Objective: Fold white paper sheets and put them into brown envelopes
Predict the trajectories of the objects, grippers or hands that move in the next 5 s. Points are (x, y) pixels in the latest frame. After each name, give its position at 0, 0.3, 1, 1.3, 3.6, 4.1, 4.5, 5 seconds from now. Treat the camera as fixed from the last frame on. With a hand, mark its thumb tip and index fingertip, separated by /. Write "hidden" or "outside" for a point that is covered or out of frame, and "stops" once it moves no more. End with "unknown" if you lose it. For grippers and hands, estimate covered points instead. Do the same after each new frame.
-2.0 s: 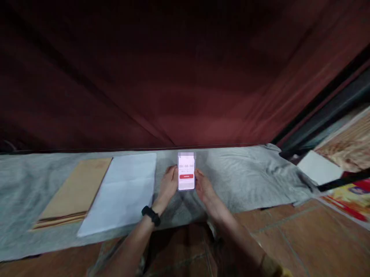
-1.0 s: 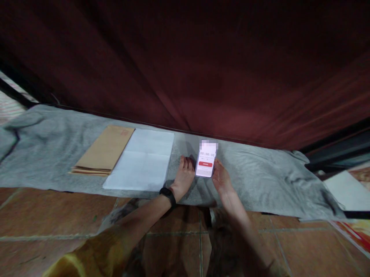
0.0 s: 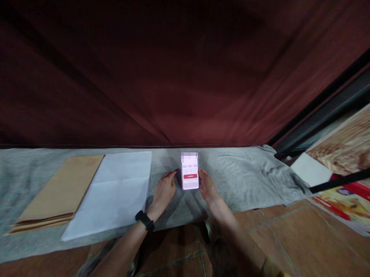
smartphone in lavender case: (190, 171) (196, 169) (234, 166) (236, 165) (236, 165) (242, 167) (245, 169) (229, 172)
left hand: (173, 179)/(178, 172) (177, 176)/(178, 173) (181, 175)/(179, 174) (186, 176)/(183, 177) (169, 178)/(172, 172) (165, 174)/(167, 169) (156, 173)/(160, 168) (120, 170)/(122, 165)
right hand: (195, 170)/(193, 169) (200, 168)/(199, 168) (231, 166)/(230, 166) (232, 166)/(230, 166) (234, 166)/(231, 165) unknown

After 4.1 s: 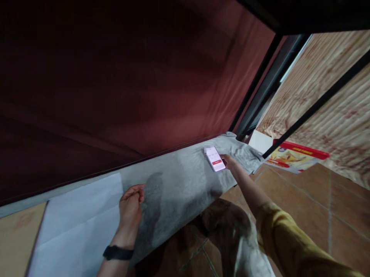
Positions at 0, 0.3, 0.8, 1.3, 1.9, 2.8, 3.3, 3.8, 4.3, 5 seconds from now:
white paper sheet: (78, 227) (78, 227) (78, 227) (78, 227) (78, 227) (73, 242) (70, 244) (112, 209) (161, 190) (161, 200)
left hand: (141, 194)/(143, 187) (131, 196)/(134, 189) (78, 214)/(80, 205) (97, 223)/(84, 218) (94, 229)/(87, 223) (89, 232)/(83, 224) (83, 230)/(74, 228) (69, 211)/(61, 207) (139, 198)/(133, 187) (141, 210)/(141, 196)

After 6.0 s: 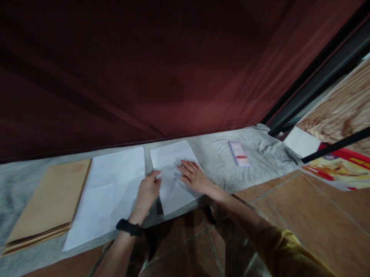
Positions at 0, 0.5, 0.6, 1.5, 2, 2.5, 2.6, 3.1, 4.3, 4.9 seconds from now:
white paper sheet: (176, 174) (177, 172) (177, 173) (177, 168) stops
left hand: (158, 179)/(160, 173) (186, 207)/(186, 186) (183, 208)/(185, 188) (168, 192)/(169, 195) (163, 177)/(162, 180) (159, 173)/(159, 177) (158, 174)/(159, 179) (159, 175)/(158, 180) (158, 169)/(157, 173) (157, 175)/(155, 171)
right hand: (182, 178)/(178, 168) (185, 179)/(181, 170) (187, 178)/(182, 169) (208, 181)/(202, 180) (198, 165)/(198, 170) (196, 165)/(195, 168) (197, 167)/(196, 170) (197, 168)/(199, 174) (197, 164)/(197, 168) (197, 162)/(198, 166)

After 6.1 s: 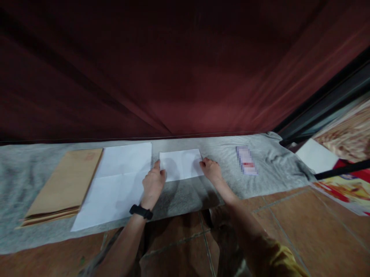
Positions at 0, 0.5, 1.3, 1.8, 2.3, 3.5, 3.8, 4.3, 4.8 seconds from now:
left hand: (162, 171)/(158, 163) (163, 172)/(162, 167) (181, 171)/(175, 160) (174, 173)/(167, 163) (179, 164)/(178, 154) (174, 169)/(169, 159) (177, 170)/(170, 159) (175, 172)/(170, 161) (174, 172)/(170, 161)
right hand: (202, 163)/(203, 165) (193, 163)/(193, 156) (185, 168)/(184, 159) (198, 165)/(201, 155) (183, 162)/(181, 154) (186, 164)/(185, 155) (187, 165)/(187, 156) (198, 158)/(199, 156) (198, 163)/(200, 160)

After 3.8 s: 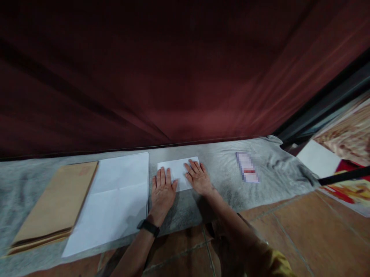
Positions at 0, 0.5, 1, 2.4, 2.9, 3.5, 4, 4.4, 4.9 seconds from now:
white paper sheet: (179, 174) (180, 174) (181, 174) (182, 192) (182, 192) (182, 190) (182, 190) (182, 188) (183, 191)
left hand: (175, 181)/(169, 170) (174, 183)/(168, 172) (173, 183)/(168, 172) (168, 201)/(166, 184) (180, 193)/(176, 180) (187, 198)/(179, 182) (190, 209)/(184, 194) (192, 214)/(184, 198) (189, 217)/(186, 199)
right hand: (187, 175)/(186, 165) (198, 167)/(199, 164) (198, 174)/(199, 170) (179, 200)/(175, 185) (181, 196)/(175, 184) (189, 181)/(189, 169) (177, 188)/(174, 178) (170, 186)/(166, 177) (190, 174)/(190, 164)

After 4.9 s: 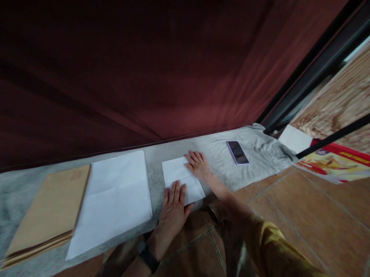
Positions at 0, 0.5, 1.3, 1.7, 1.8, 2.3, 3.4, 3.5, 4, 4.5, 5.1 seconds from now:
white paper sheet: (182, 181) (182, 180) (180, 173) (178, 171) stops
left hand: (190, 203)/(185, 187) (182, 207)/(186, 191) (173, 185)/(173, 186) (168, 179)/(169, 181) (167, 179)/(168, 180) (166, 175)/(162, 170) (163, 177)/(165, 175) (163, 177)/(165, 174) (164, 176)/(165, 173) (165, 177)/(165, 173) (182, 179)/(175, 169)
right hand: (186, 165)/(185, 156) (194, 175)/(187, 168) (198, 181)/(195, 183) (194, 170)/(193, 175) (194, 169)/(194, 175) (194, 168)/(195, 172) (192, 164)/(194, 168) (192, 165)/(194, 167) (182, 170)/(181, 162) (178, 176)/(177, 166) (180, 176)/(177, 166)

